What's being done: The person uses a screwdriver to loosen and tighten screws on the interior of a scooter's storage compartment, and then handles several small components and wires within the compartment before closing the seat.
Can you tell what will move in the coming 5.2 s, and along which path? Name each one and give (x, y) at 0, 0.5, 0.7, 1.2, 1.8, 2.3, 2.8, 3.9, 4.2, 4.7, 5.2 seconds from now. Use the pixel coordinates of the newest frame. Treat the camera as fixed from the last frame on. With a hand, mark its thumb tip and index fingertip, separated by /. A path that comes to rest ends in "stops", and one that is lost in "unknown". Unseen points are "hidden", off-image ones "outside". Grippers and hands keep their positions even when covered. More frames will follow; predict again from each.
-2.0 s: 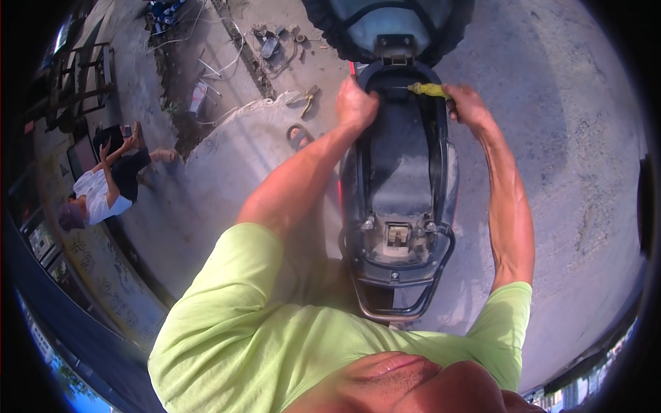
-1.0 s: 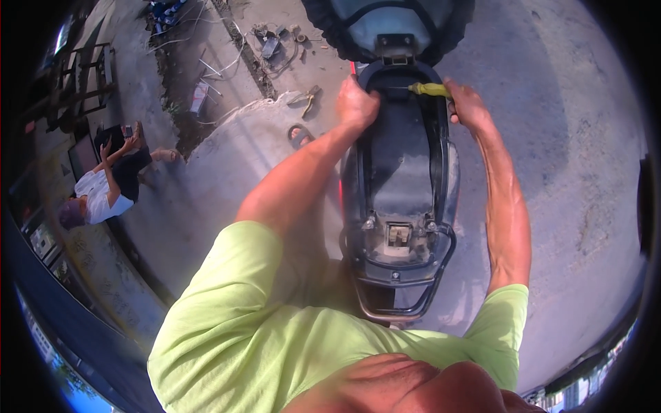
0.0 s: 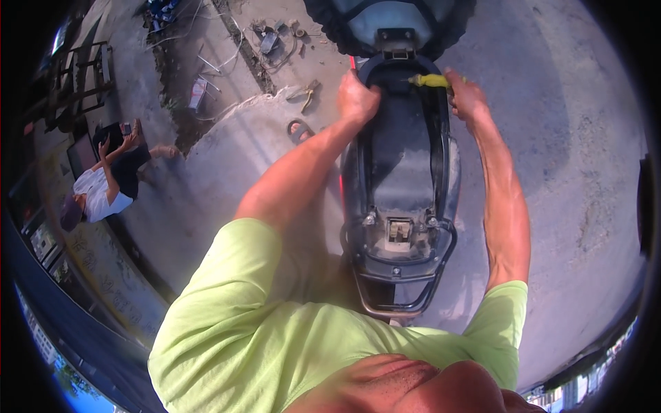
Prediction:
yellow-handled screwdriver: (422, 80) (421, 80) (425, 80) (420, 83) (420, 85) (426, 88) (422, 91) (431, 87) (363, 97) (367, 92) (362, 105)
left hand: (375, 87)/(357, 75) (372, 88)/(356, 78) (373, 86)/(358, 77) (372, 86)/(358, 76) (372, 85)/(358, 75) (376, 84)/(360, 72) (372, 86)/(359, 78) (378, 86)/(362, 75) (385, 88)/(372, 78) (228, 85)/(265, 74) (192, 89)/(223, 78)
right hand: (447, 68)/(447, 90) (439, 80)/(451, 75) (438, 82)/(451, 78) (435, 84)/(451, 84) (435, 81)/(452, 83) (439, 84)/(454, 88) (435, 87)/(449, 94) (439, 92)/(456, 91) (379, 102)/(379, 121) (368, 115)/(349, 120) (351, 104)/(334, 117)

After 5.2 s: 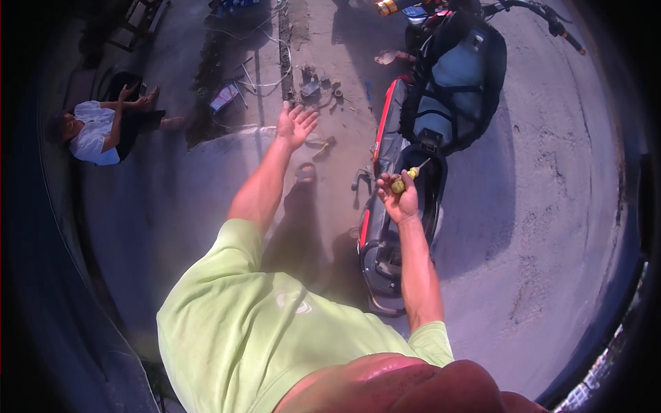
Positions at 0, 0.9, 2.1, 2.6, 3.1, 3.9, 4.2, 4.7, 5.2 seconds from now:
yellow-handled screwdriver: (411, 174) (281, 162) (437, 296) (298, 194) (333, 176) (313, 174) (316, 169) (322, 162) (389, 85)
left hand: (285, 101)/(303, 107) (284, 169)/(283, 168) (402, 282)/(436, 277) (291, 202)/(291, 194) (326, 186)/(328, 177) (306, 184)/(308, 184) (315, 187)/(310, 184) (327, 172)/(323, 179) (396, 99)/(396, 90)
right hand: (404, 171)/(392, 175) (366, 222)/(390, 222) stops

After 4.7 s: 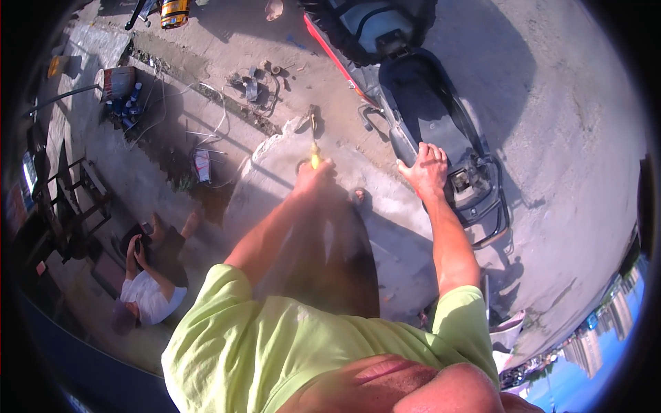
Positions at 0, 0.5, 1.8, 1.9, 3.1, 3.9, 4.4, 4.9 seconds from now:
yellow-handled screwdriver: (315, 155) (293, 37) (380, 92) (381, 94) (399, 146) (280, 226) (291, 210) (275, 206)
black hinged scooter seat: (372, 15) (372, 15) (462, 48) (464, 54) (448, 118) (466, 84) outside outside
left hand: (328, 160)/(331, 167) (313, 43)/(305, 32) (380, 101)/(375, 82) (381, 103)/(376, 84) (386, 152)/(391, 137) (290, 233)/(286, 229) (299, 221)/(296, 216) (286, 216)/(283, 213)

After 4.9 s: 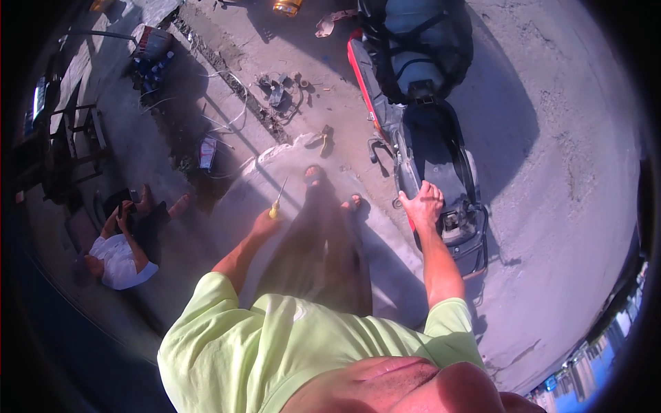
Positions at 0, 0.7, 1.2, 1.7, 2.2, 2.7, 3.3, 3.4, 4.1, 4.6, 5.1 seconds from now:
yellow-handled screwdriver: (276, 208) (357, 62) (386, 30) (422, 181) (387, 216) (281, 220) (277, 218) (277, 218) (279, 221) (289, 229) (288, 211)
black hinged scooter seat: (417, 41) (417, 41) (439, 57) (479, 161) (454, 207) (445, 191) (462, 210) (465, 211) (502, 272) (496, 248) (485, 231)
left hand: (284, 219)/(281, 216) (361, 81)/(365, 62) (396, 49)/(393, 30) (409, 182)/(418, 173) (371, 215)/(377, 210) (277, 232)/(274, 228) (280, 232)/(277, 229) (280, 232)/(278, 229) (284, 236)/(281, 231) (292, 244)/(289, 239) (293, 228)/(291, 222)
right hand: (404, 193)/(425, 184) (405, 196)/(425, 186) (402, 194)/(423, 186) (409, 217)/(422, 203) (459, 206)/(476, 190) (435, 205)/(456, 188) (466, 235)/(487, 225) (470, 232)/(491, 223) (496, 234)/(514, 226) (450, 207)/(474, 192) (450, 208)/(471, 197)

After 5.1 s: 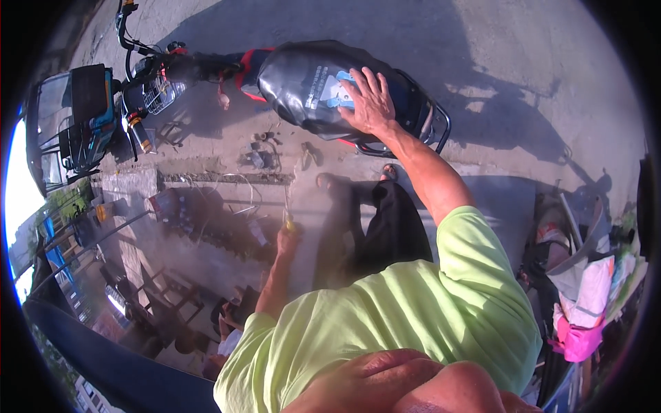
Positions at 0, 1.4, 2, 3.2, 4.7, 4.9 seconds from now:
yellow-handled screwdriver: (288, 220) (377, 91) (375, 82) (152, 68) (144, 80) (154, 86)
black hinged scooter seat: (333, 91) (353, 91) (356, 93) (215, 78) (212, 88) (223, 88)
left hand: (301, 228)/(299, 225) (372, 102)/(376, 86) (370, 90)/(369, 80) (169, 58)/(160, 51) (162, 69)/(154, 66) (174, 69)/(167, 64)
right hand: (343, 107)/(345, 82) (362, 174)/(376, 154) (349, 134)/(379, 123) (325, 118)/(323, 112) (336, 132)/(340, 119) (344, 139)/(348, 121)

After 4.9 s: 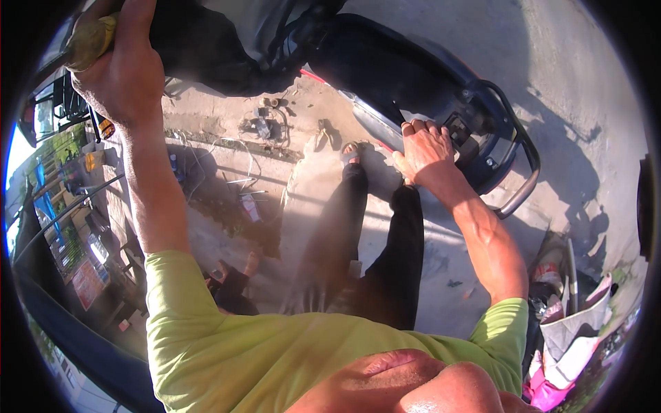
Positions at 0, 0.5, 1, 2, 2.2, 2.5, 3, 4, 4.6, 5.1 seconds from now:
yellow-handled screwdriver: (85, 45) (99, 59) (132, 73) (420, 155) (457, 66) (484, 69) (464, 74) (460, 49) (441, 47) (425, 47)
black hinged scooter seat: (227, 41) (246, 40) (258, 45) (458, 101) (458, 115) (455, 125) (460, 129) (473, 115) (389, 87) (381, 84)
left hand: (129, 4)/outside outside outside (459, 118)/(459, 60) (479, 90)/(475, 54) (487, 101)/(487, 77) (468, 88)/(472, 74) (471, 76)/(478, 78) (474, 75)/(474, 81) (459, 69)/(461, 78)
right hand: (398, 152)/(408, 128) (400, 161)/(410, 126) (398, 162)/(410, 124) (398, 200)/(426, 143) (401, 192)/(432, 151) (409, 181)/(416, 161) (408, 209)/(409, 191) (470, 118)/(470, 130) (475, 102)/(499, 94) (467, 103)/(493, 96)

